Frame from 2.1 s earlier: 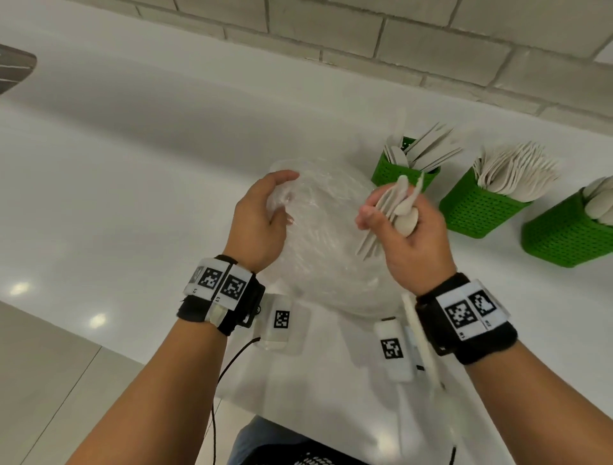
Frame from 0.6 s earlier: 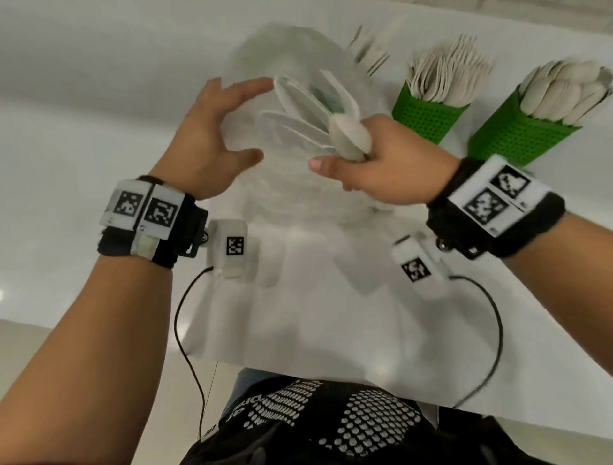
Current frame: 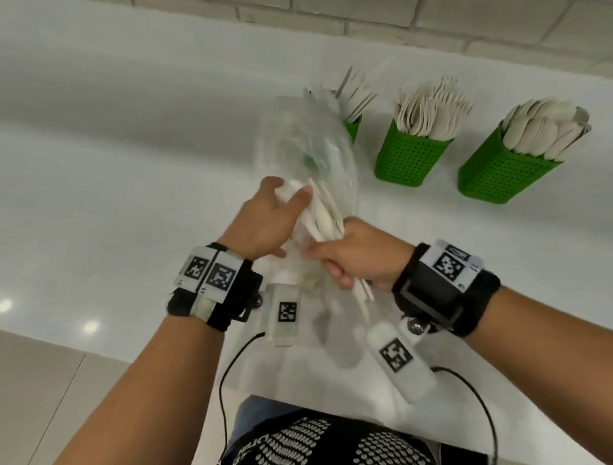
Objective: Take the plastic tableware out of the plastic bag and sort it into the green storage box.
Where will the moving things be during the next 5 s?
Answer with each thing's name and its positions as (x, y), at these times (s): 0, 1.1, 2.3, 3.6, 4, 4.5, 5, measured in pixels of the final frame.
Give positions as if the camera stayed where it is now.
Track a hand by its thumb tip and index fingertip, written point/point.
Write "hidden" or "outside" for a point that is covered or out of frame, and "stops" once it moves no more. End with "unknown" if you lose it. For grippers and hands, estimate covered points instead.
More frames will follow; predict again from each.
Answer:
clear plastic bag: (306, 163) (323, 228) (306, 213) (287, 211) (247, 224) stops
bunch of white plastic cutlery: (330, 225) (330, 215) (294, 191) (357, 173) (357, 158) (487, 155) (437, 215)
left hand: (310, 184)/(287, 184) (252, 223)/(243, 212) (254, 198)/(271, 193) (255, 173)/(241, 178) (339, 189)/(307, 94) (444, 208)/(417, 127) (471, 234)/(455, 222)
right hand: (307, 246)/(322, 254) (332, 245)/(332, 246) (279, 217)/(295, 207) (330, 177)/(324, 185) (320, 170)/(326, 174) (431, 168)/(436, 168) (416, 236)/(410, 226)

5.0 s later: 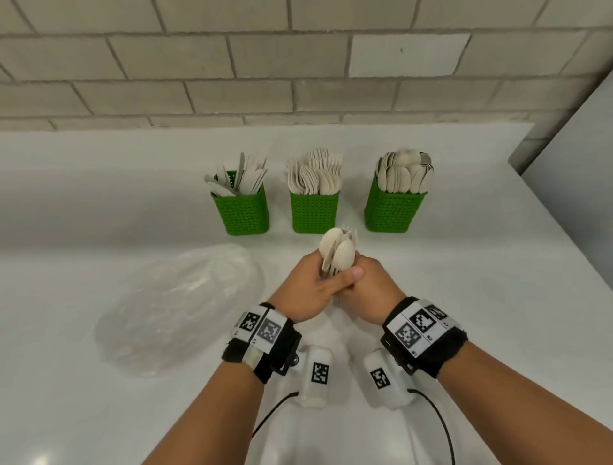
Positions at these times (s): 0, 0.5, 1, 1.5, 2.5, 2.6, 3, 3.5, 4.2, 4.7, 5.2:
bunch of white plastic cutlery: (337, 257) (326, 255) (328, 234) (305, 233) (364, 136) (368, 121) (393, 76) (391, 145) (338, 160) (334, 179) (340, 187)
pair of white plastic spoons: hidden (340, 239) (363, 185) (434, 122) (412, 130) (411, 127) (406, 131) hidden hidden hidden hidden
white plastic spoon: hidden hidden hidden hidden (351, 113) (352, 93) (387, 60) (396, 132) (474, 83) (405, 149) hidden
white plastic fork: hidden hidden hidden hidden (383, 107) (391, 87) hidden hidden hidden hidden (367, 146)
left hand: (362, 268)/(355, 259) (336, 247)/(348, 242) (327, 247)/(342, 236) (304, 249)/(309, 244) (400, 144)/(397, 135) (411, 119)/(412, 111) (428, 87)/(405, 105) (402, 161)/(392, 169) (352, 155)/(342, 169) (355, 162)/(366, 168) (365, 155)/(384, 174)
right hand: (325, 279)/(320, 271) (340, 263)/(341, 271) (350, 203)/(338, 192) (429, 122)/(423, 119) (412, 155)/(404, 154) (411, 149)/(402, 152) (402, 126)/(402, 134) (405, 161)/(405, 110) (510, 29)/(512, 50) (401, 114)/(413, 125) (373, 120)/(374, 145)

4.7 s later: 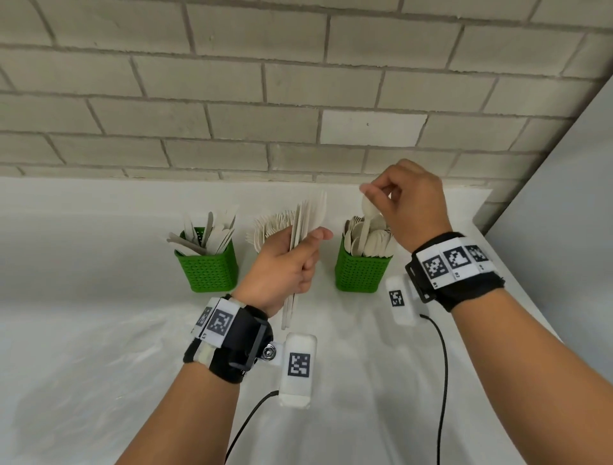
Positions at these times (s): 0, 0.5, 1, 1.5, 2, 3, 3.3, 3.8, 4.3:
bunch of white plastic cutlery: (299, 244) (302, 257) (246, 275) (221, 256) (215, 257) (176, 253) (143, 181) (153, 231) (153, 231)
white plastic fork: hidden (326, 222) (343, 205) (298, 209) (293, 220) hidden hidden hidden hidden
left hand: (317, 233)/(328, 238) (323, 230)/(341, 251) (254, 242)/(276, 246) (231, 226)/(254, 237) (226, 228)/(251, 232) (185, 237)/(199, 257) (152, 155)/(156, 200) (188, 169)/(201, 182) (130, 225)/(142, 219)
right hand: (362, 189)/(373, 199) (332, 197)/(334, 220) (356, 179)/(348, 169) (294, 197)/(290, 191) (277, 207)/(273, 201) (172, 276)/(184, 247) (160, 242)/(178, 225) (195, 226)/(198, 208) (195, 228)/(187, 225)

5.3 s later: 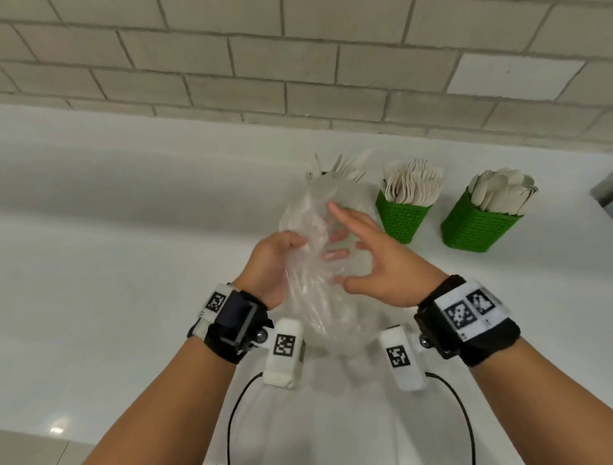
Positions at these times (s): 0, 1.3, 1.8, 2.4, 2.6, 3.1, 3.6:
clear plastic bag: (330, 264) (443, 256) outside outside outside (554, 361) outside
left hand: (313, 241)/(337, 225) (400, 256)/(411, 259) (596, 289)/(594, 251) outside (545, 269)/(555, 278) unknown
right hand: (333, 282)/(324, 211) (467, 246)/(470, 201) (534, 298)/(538, 257) (594, 356)/outside (521, 300)/(530, 278) (475, 343)/(469, 301) outside

